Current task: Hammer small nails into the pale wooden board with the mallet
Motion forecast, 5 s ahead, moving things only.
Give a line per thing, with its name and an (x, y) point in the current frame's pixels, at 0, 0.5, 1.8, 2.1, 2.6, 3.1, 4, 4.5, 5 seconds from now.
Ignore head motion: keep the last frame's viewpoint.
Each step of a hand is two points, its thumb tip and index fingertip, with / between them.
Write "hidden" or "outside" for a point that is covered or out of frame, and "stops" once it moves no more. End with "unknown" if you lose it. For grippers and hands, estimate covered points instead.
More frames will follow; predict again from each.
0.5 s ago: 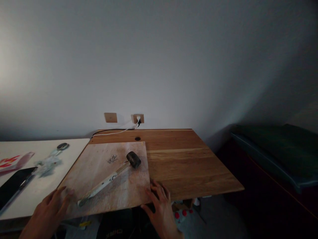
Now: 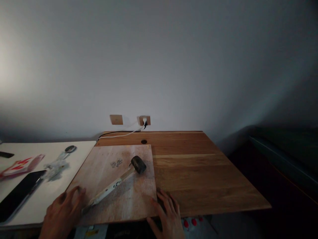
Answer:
pale wooden board: (115, 181) (148, 178) (152, 180) stops
black-headed mallet with pale handle: (121, 179) (121, 179) (167, 179) (180, 185) (190, 191) (188, 190) (188, 188) (189, 188) (189, 173)
left hand: (71, 207)/(82, 194) (106, 202)/(114, 189) (147, 177)/(154, 167) (158, 176)/(163, 174) (166, 176)/(168, 179) (164, 170)/(167, 173) (170, 150)/(173, 149) stops
right hand: (151, 217)/(150, 200) (187, 194)/(187, 190) (161, 183)/(158, 181) (173, 183)/(172, 184) (187, 195)/(184, 190) (185, 194)/(182, 190) (184, 193)/(181, 190) (185, 192)/(183, 188) (185, 169)/(187, 162)

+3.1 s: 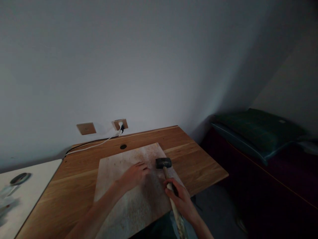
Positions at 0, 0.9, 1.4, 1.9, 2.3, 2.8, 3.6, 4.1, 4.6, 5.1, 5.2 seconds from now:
black-headed mallet with pale handle: (169, 184) (169, 182) (169, 182) (168, 168) (164, 166) (165, 166) (162, 162) stops
left hand: (146, 171)/(149, 173) (150, 150)/(153, 149) (151, 151)/(154, 150) (149, 151)/(154, 151) stops
right hand: (166, 189)/(164, 186) (165, 188)/(163, 186) (166, 187)/(165, 183) (164, 165)/(166, 158) (162, 167)/(161, 158) (158, 161)/(158, 162) (156, 153)/(156, 154) stops

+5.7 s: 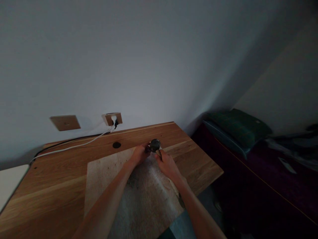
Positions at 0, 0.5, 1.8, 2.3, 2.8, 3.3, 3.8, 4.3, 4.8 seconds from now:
black-headed mallet with pale handle: (162, 163) (162, 164) (167, 169) (166, 169) (166, 169) (166, 169) (166, 169) (164, 167) (157, 166)
left hand: (148, 153)/(152, 146) (149, 152)/(152, 146) (133, 170)/(127, 168) (127, 178)/(129, 177) (143, 152)/(145, 151) (141, 154)/(145, 153) (143, 154)/(149, 153) (142, 153)/(149, 149) (141, 154)/(146, 144)

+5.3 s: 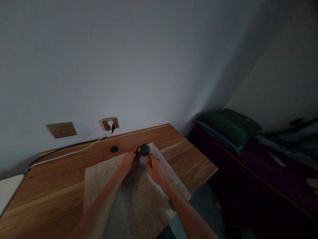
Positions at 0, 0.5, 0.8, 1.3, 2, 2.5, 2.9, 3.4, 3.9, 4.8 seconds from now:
black-headed mallet with pale handle: (153, 169) (159, 175) (159, 175) (159, 176) (159, 176) (149, 171) (152, 175) stops
left hand: (137, 157)/(143, 148) (138, 164)/(141, 159) (131, 183)/(134, 181) (133, 159)/(138, 157) (133, 159)/(138, 158) (132, 161)/(138, 151) (132, 164)/(134, 160) (124, 165)/(129, 164) (126, 160)/(131, 159) (127, 161)/(130, 159)
right hand: (147, 160)/(147, 158) (154, 168)/(152, 166) (154, 168)/(153, 164) (153, 168)/(153, 165) (153, 168)/(152, 166) (142, 162)/(142, 160) (146, 167)/(145, 166) (147, 169)/(148, 165) stops

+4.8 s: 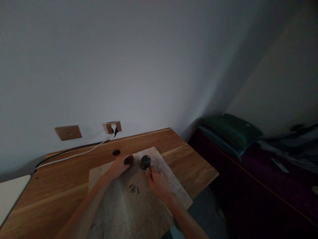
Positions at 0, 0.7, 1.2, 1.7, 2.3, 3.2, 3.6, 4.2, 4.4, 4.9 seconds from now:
black-headed mallet with pale handle: (154, 181) (146, 176) (145, 176) (145, 176) (152, 184) (152, 184) (152, 185) (144, 180) (140, 178) (140, 179)
left hand: (129, 164)/(132, 162) (129, 166)/(134, 157) (128, 165)/(133, 158) (128, 166)/(134, 159) (127, 180)/(129, 176) (121, 168)/(124, 170) (123, 167)/(129, 166) (124, 168)/(128, 163) (124, 168)/(129, 161) (122, 169)/(129, 161)
right hand: (148, 173)/(149, 169) (139, 168)/(139, 166) (138, 168)/(139, 167) (139, 168)/(139, 167) (148, 177)/(147, 175) (147, 176)/(147, 174) (147, 176)/(146, 175) (137, 172)/(136, 172) (133, 170)/(133, 170) (133, 172)/(133, 172)

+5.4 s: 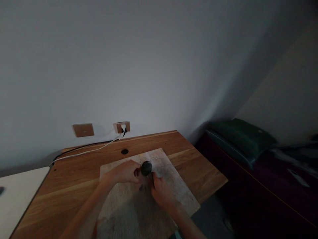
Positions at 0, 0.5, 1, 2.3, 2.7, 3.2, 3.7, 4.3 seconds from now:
black-headed mallet with pale handle: (156, 187) (156, 187) (156, 187) (155, 187) (155, 187) (150, 182) (145, 178) (145, 180)
left hand: (137, 181)/(137, 179) (138, 189)/(140, 187) (138, 187)/(141, 188) (127, 166)/(134, 164) (126, 168)/(131, 164) stops
right hand: (152, 180)/(150, 177) (151, 179)/(149, 178) (151, 179)/(150, 178) (150, 179)/(150, 177) (150, 179)/(150, 176) (143, 174)/(142, 175) (137, 171)/(137, 171) (139, 172)/(139, 172)

